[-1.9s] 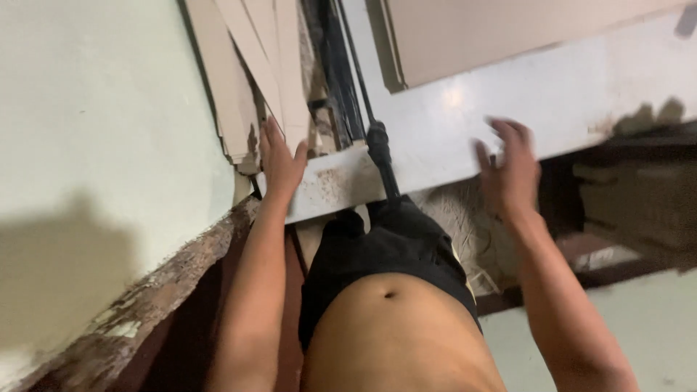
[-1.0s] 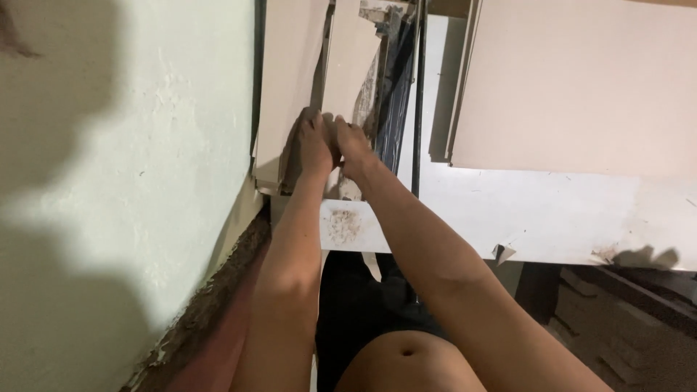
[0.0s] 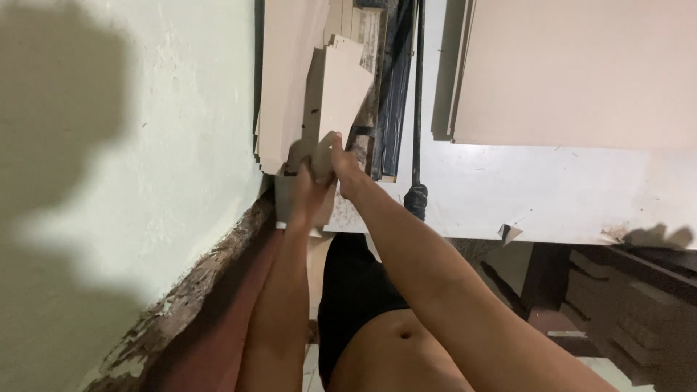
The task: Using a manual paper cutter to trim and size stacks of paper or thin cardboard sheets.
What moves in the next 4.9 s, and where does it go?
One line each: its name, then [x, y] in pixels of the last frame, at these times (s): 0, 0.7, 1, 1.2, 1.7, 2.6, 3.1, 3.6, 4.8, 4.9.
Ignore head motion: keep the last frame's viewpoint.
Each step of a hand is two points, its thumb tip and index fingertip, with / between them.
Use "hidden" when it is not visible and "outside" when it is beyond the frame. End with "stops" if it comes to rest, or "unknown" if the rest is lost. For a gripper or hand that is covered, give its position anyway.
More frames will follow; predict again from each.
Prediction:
bundle of cardboard strips: [337, 109] [341, 88] [304, 61] [291, 52] [284, 60] [312, 101] [316, 73] [320, 70] [303, 71] [307, 69]
left hand: [339, 171]/[313, 158] [337, 146]/[317, 129] [310, 119]/[281, 101] [290, 96]/[260, 76] [279, 81]/[260, 78] [328, 155]/[291, 134] [332, 133]/[291, 99] [342, 123]/[290, 106] [345, 119]/[254, 29] [353, 122]/[260, 36]
right hand: [336, 131]/[349, 158] [371, 79]/[370, 98] [355, 66]/[352, 82] [332, 65]/[331, 82] [292, 60]/[312, 73] [324, 125]/[330, 132] [327, 132]/[334, 131] [289, 105]/[273, 63] [341, 122]/[300, 8] [360, 110]/outside

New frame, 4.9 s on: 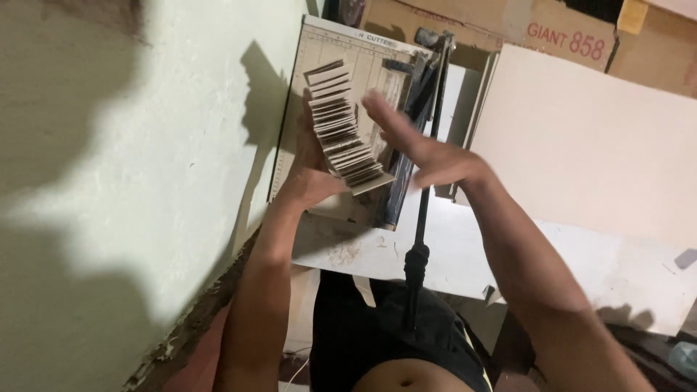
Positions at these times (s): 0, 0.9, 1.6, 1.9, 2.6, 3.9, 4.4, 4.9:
bundle of cardboard strips: [342, 131] [364, 128] [331, 147] [333, 150] [330, 145] [349, 163] [345, 122] [352, 148]
left hand: [374, 183]/[307, 97] [376, 175]/[319, 118] [348, 156]/[315, 123] [346, 174]/[313, 140] [363, 156]/[325, 124] [375, 176]/[328, 119] [358, 162]/[308, 131] [361, 181]/[315, 146]
right hand: [396, 186]/[374, 77] [334, 200]/[355, 54] [357, 154]/[341, 86] [365, 156]/[322, 120] [363, 157]/[329, 115] [342, 220]/[321, 117] [575, 267]/[625, 219] [487, 389]/[504, 371]

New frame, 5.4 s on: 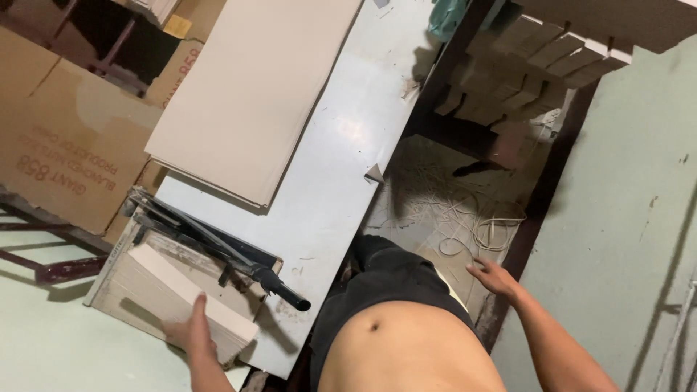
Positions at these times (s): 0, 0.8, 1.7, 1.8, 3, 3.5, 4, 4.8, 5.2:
bundle of cardboard strips: [180, 305] [161, 240] [174, 148] [121, 131] hidden hidden hidden [80, 202] [80, 202]
large cardboard sheet: [256, 87] [256, 87] [256, 87] [256, 87] [256, 87] [256, 87] [256, 87] [256, 87] [272, 41]
left hand: [204, 295]/[163, 326] [153, 262]/[168, 231] [105, 266]/[92, 272] [146, 261]/[118, 273] [165, 252]/[134, 264] [163, 253]/[130, 266] [163, 252]/[132, 266] [153, 245]/[126, 255] [246, 183]/[227, 191]
right hand: [465, 265]/[474, 257] [264, 194]/[260, 230] [186, 169]/[218, 156] [131, 148]/[175, 133] unknown

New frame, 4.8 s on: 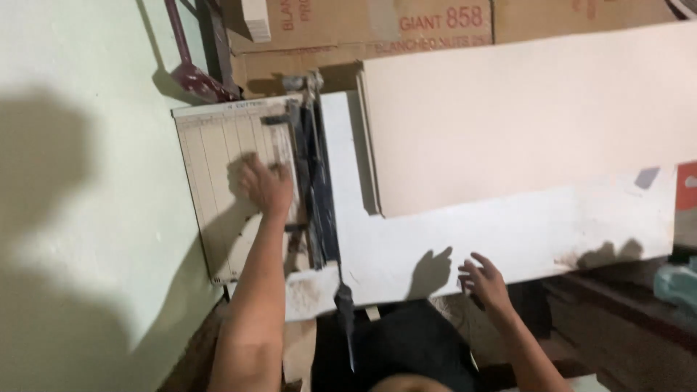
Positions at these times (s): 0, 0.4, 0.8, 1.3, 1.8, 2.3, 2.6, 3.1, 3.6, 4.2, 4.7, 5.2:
large cardboard sheet: [528, 120] [585, 147] [619, 165] [646, 170] [645, 169] [626, 170] [552, 185] [490, 250] [473, 204] [446, 205] [436, 207] [433, 215]
paper cutter blade arm with black handle: [332, 223] [332, 223] [332, 223] [332, 223] [332, 223] [332, 223] [332, 223] [332, 223] [332, 223] [332, 223] [331, 246] [328, 251]
left hand: [283, 165]/[256, 148] [396, 202]/[373, 183] [400, 203]/[382, 195] [411, 208]/[388, 201] [405, 200]/[395, 200] [436, 227]/[428, 220] [302, 318]/[296, 307] [269, 341]/[266, 332] [278, 315]/[274, 305] [318, 244]/[309, 203] [312, 244]/[306, 197] [302, 206]/[297, 198]
right hand: [463, 256]/[470, 248] [492, 199]/[488, 209] [500, 209]/[495, 216] [512, 211]/[503, 218] [506, 204]/[492, 215] [513, 207]/[515, 215] [468, 245]/[470, 249] [404, 291]/[407, 296] [396, 255]/[396, 255] [395, 245]/[392, 249] [316, 338]/[344, 287] [329, 352]/[365, 298]

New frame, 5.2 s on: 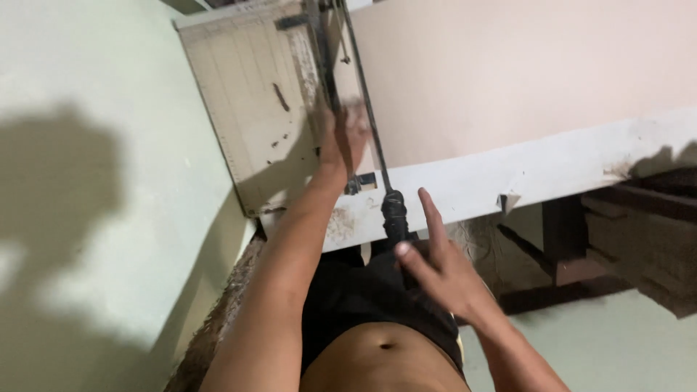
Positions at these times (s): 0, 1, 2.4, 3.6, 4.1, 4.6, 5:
large cardboard sheet: [523, 71] [526, 78] [560, 76] [536, 84] [553, 73] [542, 70] [541, 76]
narrow cardboard strip: [348, 87] [272, 89] [272, 89] [272, 89] hidden hidden hidden
narrow cardboard strip: hidden hidden hidden hidden [350, 81] [264, 87] [262, 84]
left hand: [346, 97]/[335, 95] [366, 153]/[349, 96] [339, 111]/[354, 101] [360, 158]/[348, 101] [359, 150]/[369, 126] [316, 173]/[323, 165] [368, 148]/[355, 87]
right hand: [400, 241]/[429, 191] [438, 158]/[434, 163] [400, 252]/[420, 201] [408, 224]/[418, 173] [401, 241]/[419, 198] [471, 156]/[478, 159] [431, 157]/[426, 157]

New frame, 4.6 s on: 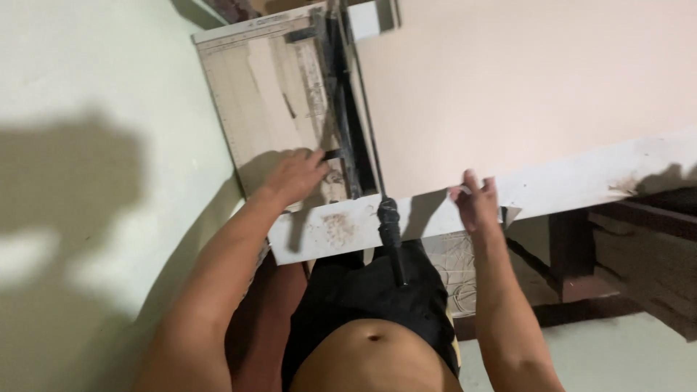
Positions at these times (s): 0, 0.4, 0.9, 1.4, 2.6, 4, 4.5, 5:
large cardboard sheet: [528, 87] [526, 93] [505, 93] [480, 104] [487, 91] [480, 109] [496, 104] [500, 112]
narrow cardboard strip: hidden hidden hidden hidden hidden [349, 101] [342, 115] [279, 120]
left hand: [316, 179]/[324, 172] [367, 157]/[356, 100] [356, 159]/[346, 101] [357, 163]/[343, 102] [321, 116]/[330, 105] [344, 166]/[345, 108] [355, 173]/[349, 185] [304, 182]/[301, 185]
right hand: [467, 168]/[474, 172] [427, 168]/[424, 168] [419, 162]/[426, 172] [430, 160]/[438, 166] [382, 220]/[398, 195] [374, 231]/[385, 197] [443, 168]/[453, 176] [432, 188]/[437, 187]

